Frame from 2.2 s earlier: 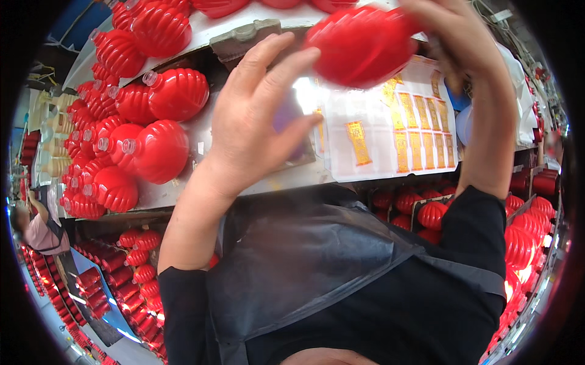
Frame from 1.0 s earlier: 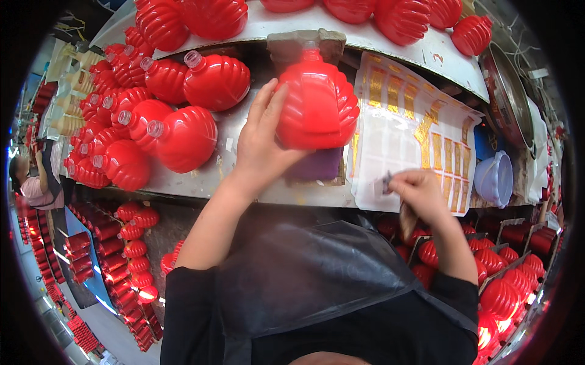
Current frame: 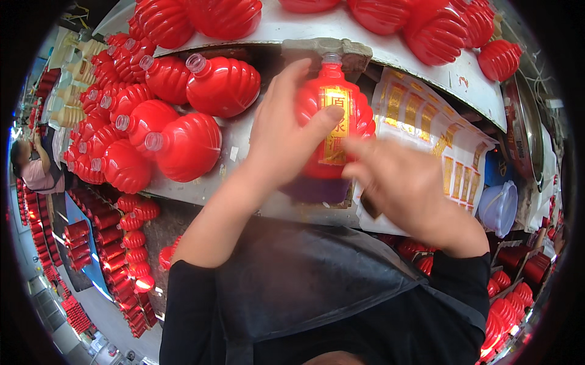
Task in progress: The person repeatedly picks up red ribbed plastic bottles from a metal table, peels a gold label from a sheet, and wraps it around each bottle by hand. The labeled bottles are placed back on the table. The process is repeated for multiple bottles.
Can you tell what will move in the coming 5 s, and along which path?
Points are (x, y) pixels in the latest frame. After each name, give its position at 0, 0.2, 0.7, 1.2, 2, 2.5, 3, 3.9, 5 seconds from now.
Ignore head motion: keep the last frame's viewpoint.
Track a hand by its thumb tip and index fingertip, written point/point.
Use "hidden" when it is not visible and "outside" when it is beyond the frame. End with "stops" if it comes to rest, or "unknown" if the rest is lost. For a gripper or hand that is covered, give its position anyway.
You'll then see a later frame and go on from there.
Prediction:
brown scraper card: (369, 204) (373, 164) (399, 163) (391, 180) (374, 184) (398, 165) (399, 146) (397, 106) (331, 155)
left hand: (339, 116)/(303, 66) (342, 151)/(299, 80) (328, 132)/(316, 75) (329, 132)/(337, 88) (331, 132)/(315, 81) (308, 113)/(301, 71) (333, 133)/(298, 75) (338, 141)/(297, 80) (304, 112)/(301, 78)
right hand: (353, 169)/(349, 140) (352, 119)/(339, 89) (361, 113)/(349, 77) (355, 139)/(357, 83) (339, 141)/(356, 81) (372, 108)/(359, 75) (378, 81)/(351, 68) (389, 57)/(364, 47) (348, 149)/(340, 135)

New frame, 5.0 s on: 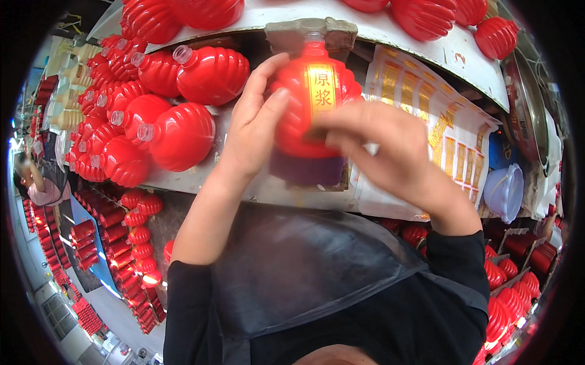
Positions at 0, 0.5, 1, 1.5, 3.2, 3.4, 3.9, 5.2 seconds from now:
red ribbed plastic bottle: (315, 103) (320, 109) (324, 127) (324, 127) (318, 104) (315, 104) (319, 103) (315, 128)
brown scraper card: (317, 133) (355, 61) (341, 97) (370, 163) hidden (312, 83) (327, 160) (357, 124)
gold label with characters: (322, 96) (326, 109) (331, 147) (329, 141) (326, 100) (324, 106) (327, 100) (337, 129)
left hand: (291, 93)/(287, 60) (330, 89)/(305, 48) (341, 133)/(313, 52) (326, 92)/(316, 52) (304, 49)/(305, 43) (298, 47)/(303, 46) (305, 47)/(307, 49) (314, 55)/(305, 57)
right hand: (336, 126)/(324, 111) (357, 50)/(346, 30) (357, 96)/(348, 64) (342, 102)/(341, 78) (344, 138)/(332, 134) (342, 106)/(330, 99) (345, 158)/(333, 152) (358, 118)/(367, 95)

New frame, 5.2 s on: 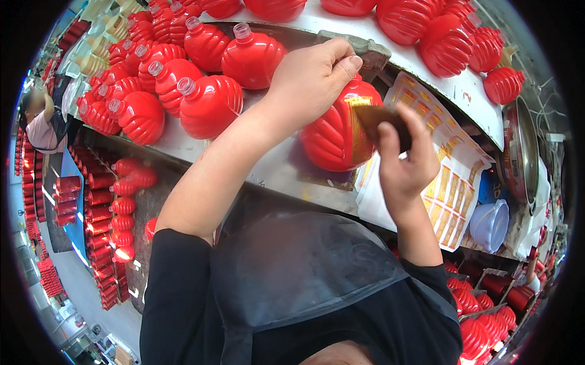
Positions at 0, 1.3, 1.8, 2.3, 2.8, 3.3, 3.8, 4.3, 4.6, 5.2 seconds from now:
red ribbed plastic bottle: (341, 125) (128, 221) (142, 200) stops
red ribbed plastic bottle: (210, 106) (210, 106) (210, 106) (210, 113) (551, 116) (519, 150) (519, 144) (543, 150) (531, 122) (347, 115)
red ribbed plastic bottle: hidden hidden hidden hidden hidden (167, 227) (171, 229) (171, 183) (204, 135) (211, 120)
brown scraper card: (379, 126) (355, 75) (304, 95) (252, 120) hidden hidden hidden hidden hidden (396, 115)
left hand: (357, 64)/(346, 65) (121, 212)/(122, 218) (138, 200)/(138, 203) (143, 202)/(141, 202) (186, 212)/(182, 211) (180, 230)/(173, 231) (165, 229)/(160, 231) (140, 189)/(136, 183) (181, 125)/(178, 115) (340, 130)/(334, 67)
right hand: (380, 122)/(393, 104) (357, 59)/(353, 41) (365, 53)/(358, 64) (218, 86)/(236, 76) unknown

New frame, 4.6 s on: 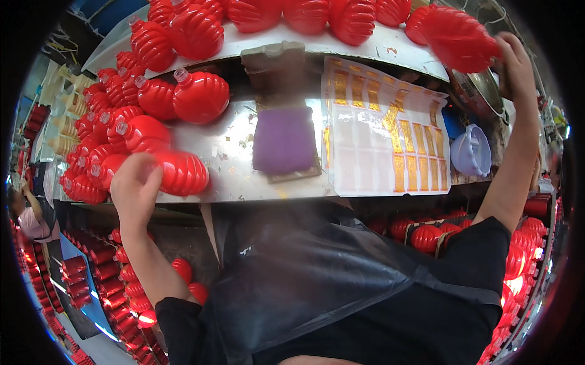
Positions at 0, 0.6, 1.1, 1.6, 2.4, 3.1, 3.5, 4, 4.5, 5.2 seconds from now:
red ribbed plastic bottle: (460, 40) (284, 110) (285, 100) (286, 100) (282, 98) (283, 99) (283, 100) (281, 96) (288, 98) (286, 99)
red ribbed plastic bottle: (178, 173) (180, 159) stops
brown scraper card: hidden (327, 92) (383, 169) (383, 175) (382, 193) (327, 113) (324, 101) (325, 123) (337, 123) (334, 144)
gold label with characters: (399, 102) (395, 110) (392, 117) (362, 160) (332, 137) (291, 107) (294, 103) (293, 104) (289, 99) (289, 97)
left hand: (156, 170)/(151, 162) (285, 125)/(262, 77) (274, 94)/(253, 78) (288, 141)/(252, 86) (314, 142)/(316, 131) (285, 96)/(252, 78) (295, 109)/(252, 80) (294, 116)/(279, 72) (288, 111)/(266, 71) (290, 112)/(258, 78)
right hand: (498, 37)/(494, 36) (287, 64)/(282, 62) (387, 141)/(383, 129) (356, 196)/(361, 172) (349, 143)/(333, 118) (297, 77)/(300, 82) (301, 62)/(297, 63) (299, 86)/(289, 67) (303, 87)/(293, 61) (297, 112)/(305, 75)

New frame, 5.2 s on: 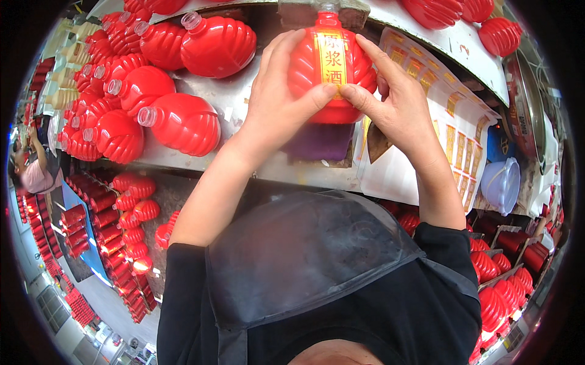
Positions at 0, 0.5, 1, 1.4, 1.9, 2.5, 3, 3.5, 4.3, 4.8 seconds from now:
brown scraper card: (378, 141) (378, 141) (372, 141) (381, 142) (369, 142) (371, 144) (374, 119) (373, 118) (365, 29) (324, 107)
left hand: (334, 89)/(297, 34) (306, 72)/(294, 36) (316, 77)/(294, 39) (302, 71)/(293, 36) (323, 84)/(301, 39) (323, 86)/(300, 39) (329, 88)/(293, 32) (333, 94)/(311, 30) (324, 85)/(303, 28) (302, 66)/(291, 28)
right hand: (343, 92)/(360, 44) (346, 84)/(360, 38) (343, 86)/(356, 42) (359, 74)/(355, 39) (339, 82)/(355, 37) (342, 88)/(354, 43) (346, 59)/(333, 30) (340, 70)/(333, 33) (359, 35)/(347, 18) (341, 123)/(335, 109)

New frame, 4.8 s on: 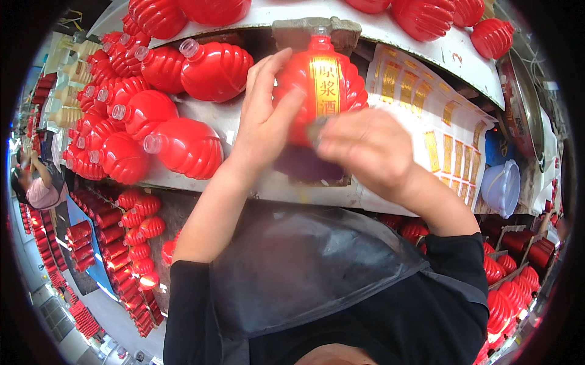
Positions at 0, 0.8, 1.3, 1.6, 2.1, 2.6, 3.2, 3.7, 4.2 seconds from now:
red ribbed plastic bottle: (320, 95) (325, 105) (323, 110) (326, 112) (329, 113) (321, 106) (319, 111) (322, 117) hidden
brown scraper card: (320, 132) (341, 59) (348, 121) (370, 89) (346, 71) (334, 164) (359, 85) (381, 86) (416, 89)
gold label with characters: (326, 89) (330, 113) (329, 115) (329, 120) (332, 126) (327, 108) (333, 121) (338, 123) hidden
left hand: (298, 91)/(286, 52) (339, 89)/(309, 43) (324, 63)/(313, 42) (318, 65)/(309, 39) (342, 88)/(314, 46) (322, 52)/(304, 37) (297, 54)/(299, 44) (330, 49)/(328, 37) (337, 135)/(319, 124)
right hand: (337, 146)/(330, 135) (339, 56)/(335, 34) (359, 133)/(363, 134) (368, 91)/(372, 68) (356, 69)/(352, 41) (342, 178)/(338, 175) (360, 82)/(365, 58) (381, 80)/(386, 59) (420, 68)/(417, 49)

